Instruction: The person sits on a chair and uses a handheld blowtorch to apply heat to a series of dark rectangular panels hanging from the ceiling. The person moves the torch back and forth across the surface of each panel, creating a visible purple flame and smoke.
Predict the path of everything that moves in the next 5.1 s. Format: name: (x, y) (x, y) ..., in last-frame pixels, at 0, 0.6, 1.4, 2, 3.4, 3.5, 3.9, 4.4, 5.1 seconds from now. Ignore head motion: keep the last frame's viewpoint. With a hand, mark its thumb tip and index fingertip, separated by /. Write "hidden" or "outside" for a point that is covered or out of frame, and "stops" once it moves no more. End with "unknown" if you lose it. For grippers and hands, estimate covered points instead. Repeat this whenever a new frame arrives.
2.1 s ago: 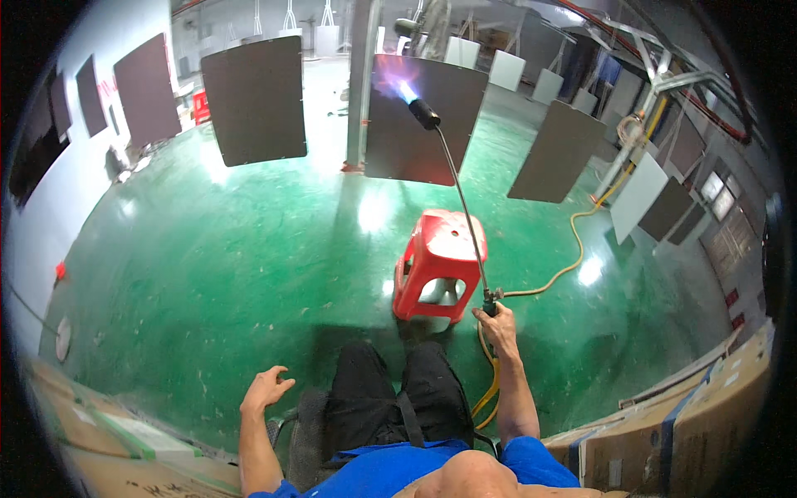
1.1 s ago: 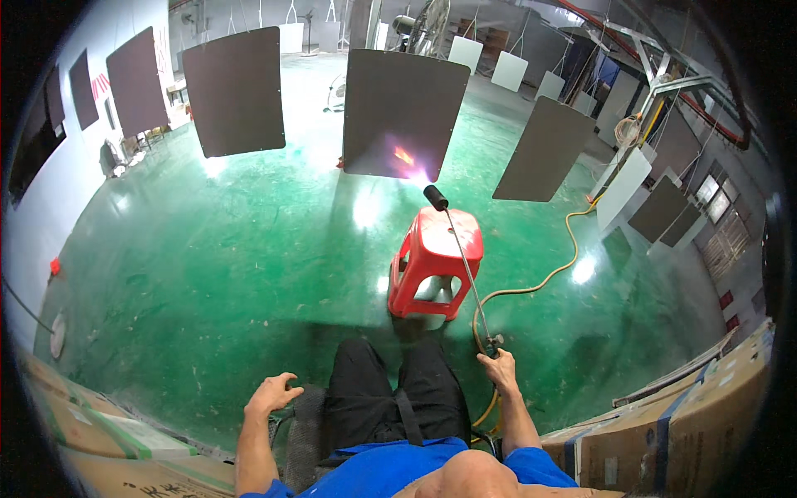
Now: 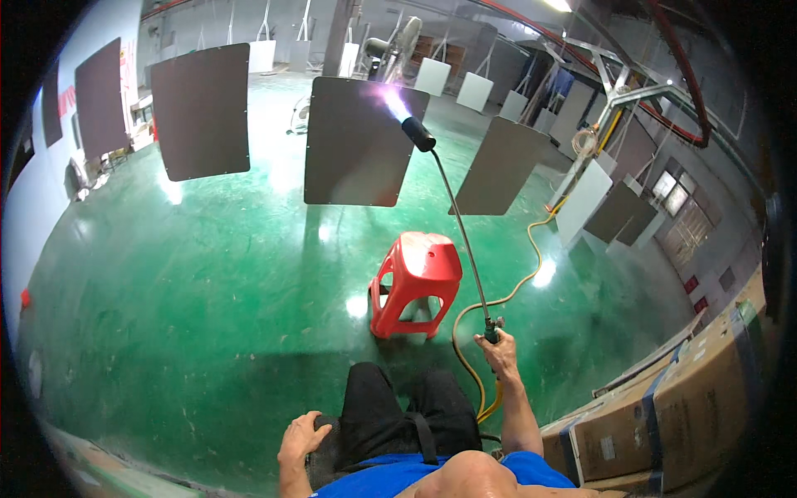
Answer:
long-handled gas blowtorch: (458, 219) (379, 244) (420, 292) (480, 251) (469, 265) (468, 272) (448, 291) (466, 293) (496, 266)
left hand: (329, 428)/(318, 416) (306, 455)/(286, 442) (300, 472)/(283, 459) (312, 443)/(291, 432) (269, 464)/(264, 467) (269, 456)/(264, 458) (268, 451)/(266, 455) (268, 450)/(265, 451) (273, 442)/(266, 440)
right hand: (477, 335)/(485, 341) (428, 334)/(435, 329) (462, 369)/(472, 367) (491, 357)/(499, 362) (483, 357)/(488, 360) (482, 361)/(488, 365) (470, 372)/(479, 374) (480, 375)/(488, 377) (496, 357)/(502, 362)

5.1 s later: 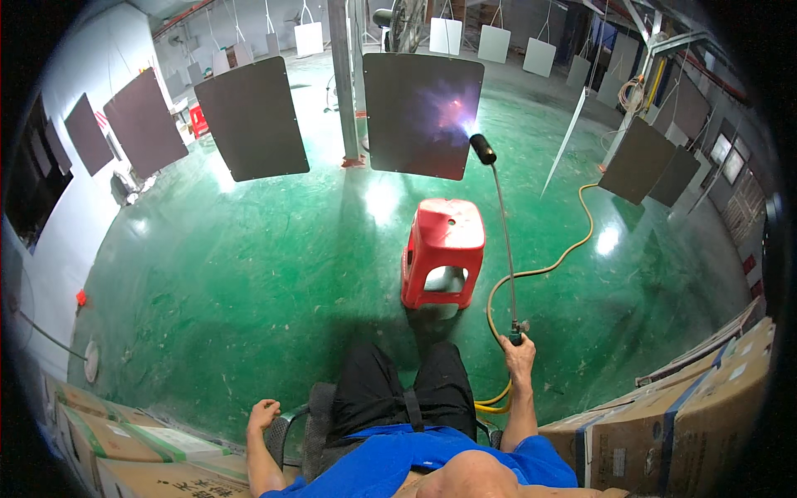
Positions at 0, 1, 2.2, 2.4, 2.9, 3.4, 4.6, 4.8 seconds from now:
long-handled gas blowtorch: (507, 230) (431, 184) (445, 242) (441, 227) (416, 205) (389, 198) (434, 193) (426, 199)
left hand: (278, 404)/(275, 402) (294, 398)/(287, 395) stops
right hand: (503, 337)/(511, 344) (457, 298)/(469, 302) (464, 333)/(476, 335) (460, 325)/(471, 327) (443, 306)/(453, 309) (427, 300)/(437, 295) (452, 303)/(463, 305) (447, 305)/(459, 307)

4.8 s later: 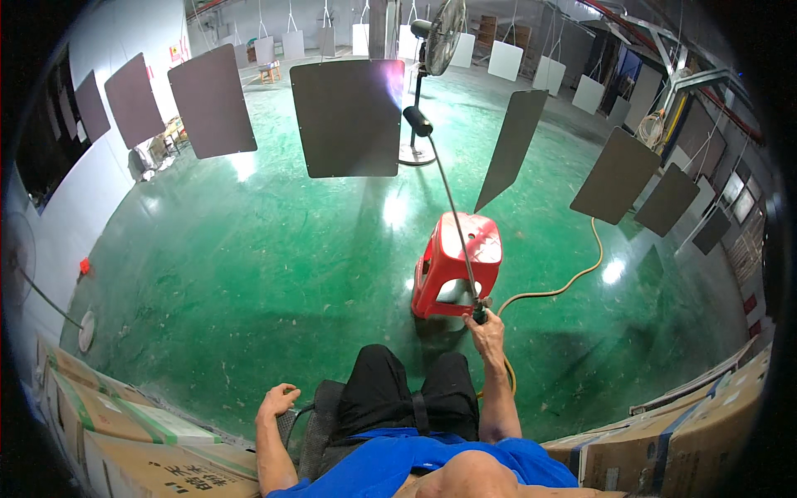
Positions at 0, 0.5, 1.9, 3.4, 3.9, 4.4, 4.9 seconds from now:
long-handled gas blowtorch: (455, 212) (434, 258) (492, 267) (519, 242) (494, 207) (483, 207) (501, 208)
right hand: (464, 315)/(474, 318) (463, 347)/(477, 348) (506, 363)/(516, 369) (511, 329)/(517, 337) (498, 318)/(505, 324) (494, 312)/(503, 318) (499, 309)/(505, 316)

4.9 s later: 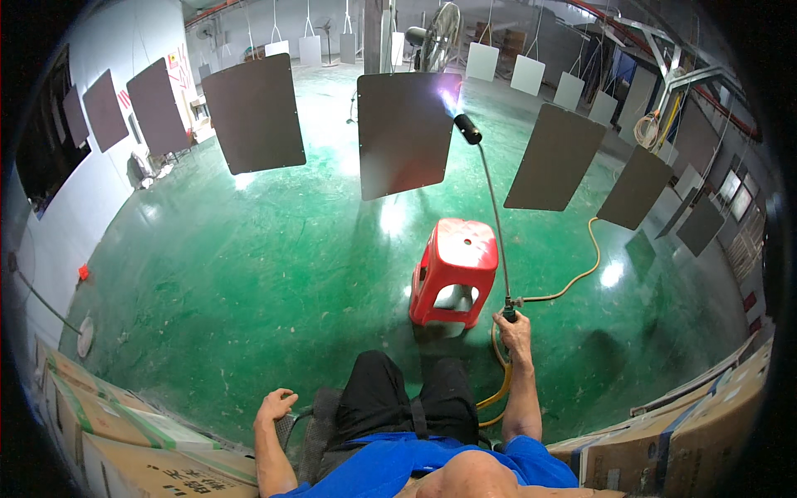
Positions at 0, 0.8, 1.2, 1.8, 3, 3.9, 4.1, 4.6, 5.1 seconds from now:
long-handled gas blowtorch: (496, 213) (466, 234) (446, 221) (437, 220) (382, 259) (438, 226) (469, 207) (489, 230) (471, 263)
right hand: (495, 313)/(501, 320) (473, 327)/(479, 330) (462, 321)/(471, 325) (456, 318)/(464, 323) (421, 335)/(433, 333) (452, 318)/(462, 321) (469, 310)/(475, 313) (488, 326)/(497, 331) (482, 349)/(494, 346)

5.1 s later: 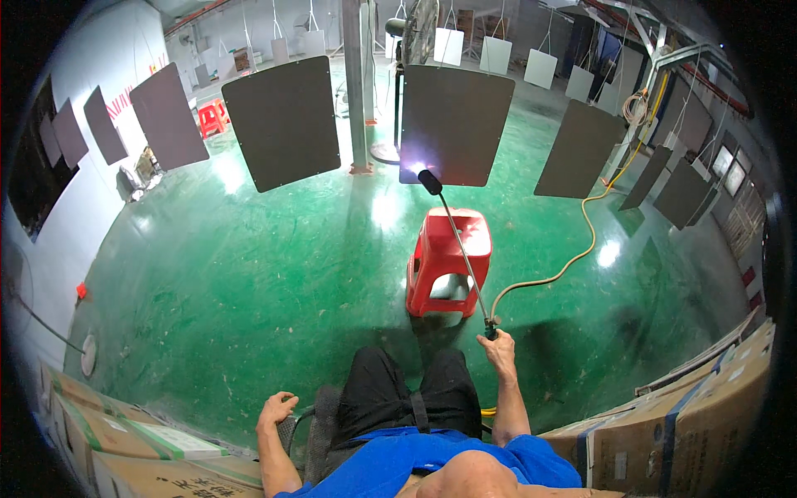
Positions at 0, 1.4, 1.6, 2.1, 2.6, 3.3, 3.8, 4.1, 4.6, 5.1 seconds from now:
long-handled gas blowtorch: (463, 250) (509, 221) (507, 206) (442, 194) (485, 204) (457, 256) (449, 210) (422, 220) (411, 195) (375, 242)
right hand: (479, 337)/(491, 334) (500, 324)/(507, 330) (499, 313)/(506, 318) (462, 304)/(474, 309) (488, 311)/(495, 315) (470, 343)/(482, 344) (463, 314)/(473, 315) (451, 320)/(461, 319) (438, 297)/(449, 296) (419, 317)/(431, 311)

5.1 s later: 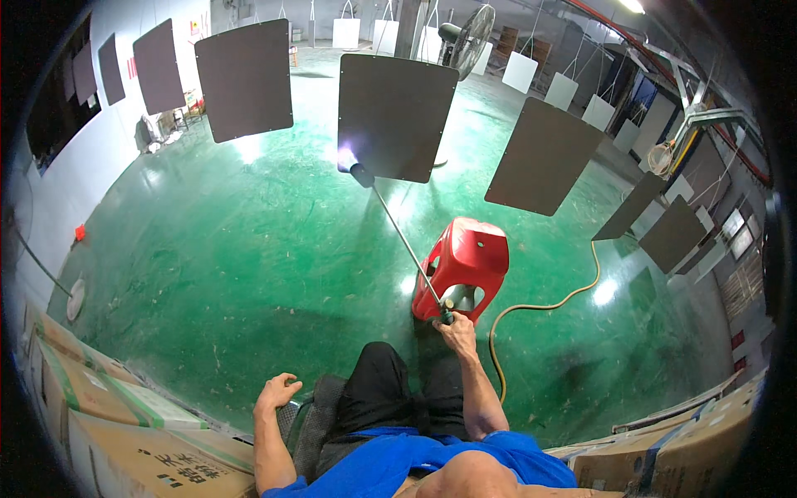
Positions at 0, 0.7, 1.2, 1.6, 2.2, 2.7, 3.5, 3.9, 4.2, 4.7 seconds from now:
long-handled gas blowtorch: (405, 242) (472, 268) (530, 230) (508, 255) (492, 282) (513, 290) (560, 250) (528, 245) (501, 224) (488, 213)
right hand: (435, 323)/(446, 319) (472, 355)/(484, 359) (503, 334)/(508, 342) (494, 350)/(501, 354) (485, 361)/(496, 363) (500, 367)/(510, 372) (529, 346)/(533, 353) (512, 342)/(517, 347) (494, 328)/(503, 336) (485, 320)/(494, 325)

